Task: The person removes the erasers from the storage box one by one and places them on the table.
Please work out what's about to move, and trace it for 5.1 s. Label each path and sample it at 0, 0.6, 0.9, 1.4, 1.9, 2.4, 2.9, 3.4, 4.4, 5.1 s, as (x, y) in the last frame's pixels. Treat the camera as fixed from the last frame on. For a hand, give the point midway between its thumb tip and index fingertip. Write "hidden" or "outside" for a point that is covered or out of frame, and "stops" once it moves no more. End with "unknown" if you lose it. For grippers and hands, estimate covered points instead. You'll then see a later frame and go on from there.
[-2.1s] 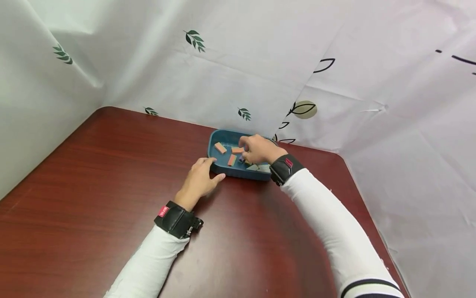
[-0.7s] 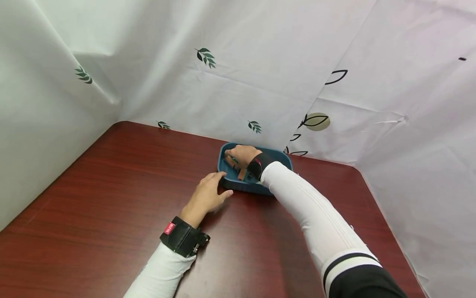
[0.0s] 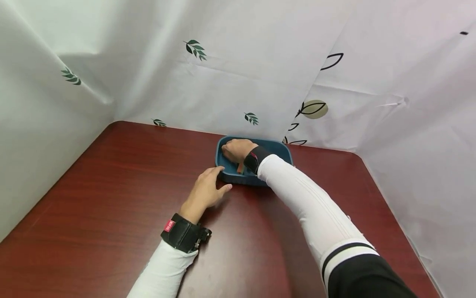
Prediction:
pink eraser with green stripe: (231, 155) (234, 155) (236, 154) (240, 159) (246, 168) (248, 179) (243, 195) (238, 205) (237, 213) (236, 212)
right hand: (229, 162) (231, 158) (235, 158) (238, 163) (244, 166) (246, 181) (241, 197) (236, 208) (237, 219) (236, 207)

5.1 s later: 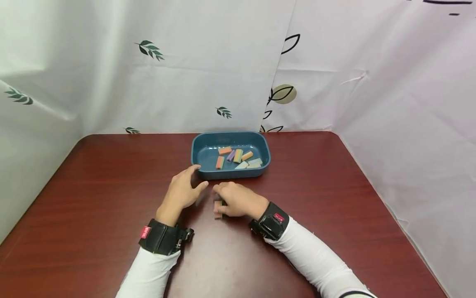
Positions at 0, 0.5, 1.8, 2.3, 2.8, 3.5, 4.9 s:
yellow striped eraser: (238, 156) (238, 156) (238, 156) (236, 159) (236, 159) (235, 157) (229, 165)
right hand: (214, 204) (215, 184) (234, 157) (235, 159) (236, 159) (235, 155) (225, 166)

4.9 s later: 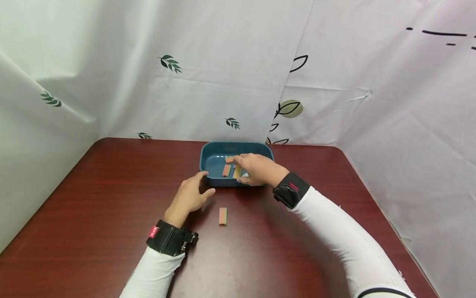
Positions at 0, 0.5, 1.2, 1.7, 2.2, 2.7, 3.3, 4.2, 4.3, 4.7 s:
yellow striped eraser: (238, 171) (236, 186) (239, 205) (237, 211) stops
right hand: (233, 172) (236, 190) (238, 208) (236, 215) (235, 217) (236, 217) (236, 213) (238, 177) (238, 172) (239, 160)

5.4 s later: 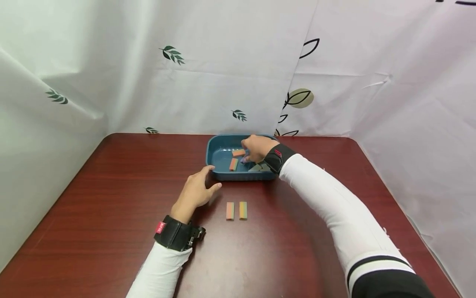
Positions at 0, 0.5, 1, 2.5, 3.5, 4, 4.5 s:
purple and green striped eraser: (245, 159) (244, 159) (242, 159) (242, 152) (246, 173) (251, 184) (255, 195)
right hand: (244, 158) (244, 160) (242, 160) (243, 157) (249, 175) (252, 189) (256, 198)

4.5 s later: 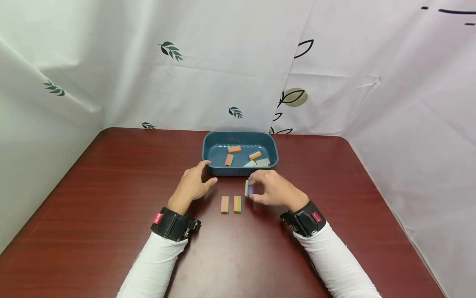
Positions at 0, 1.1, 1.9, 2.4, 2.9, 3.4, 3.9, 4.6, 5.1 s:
purple and green striped eraser: (249, 189) (250, 201) stops
right hand: (251, 192) (254, 207) (253, 203) (253, 185) (256, 164) (255, 151) (253, 148) (255, 154) (254, 154)

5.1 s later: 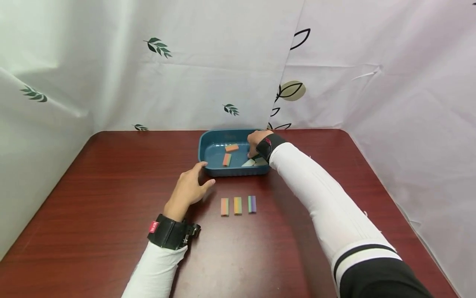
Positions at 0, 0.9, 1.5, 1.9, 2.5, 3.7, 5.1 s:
orange eraser with blue stripe: hidden hidden hidden hidden (250, 153) (260, 165) (262, 200)
right hand: (252, 152) (252, 154) (253, 153) (252, 151) (247, 151) (259, 165) (263, 201)

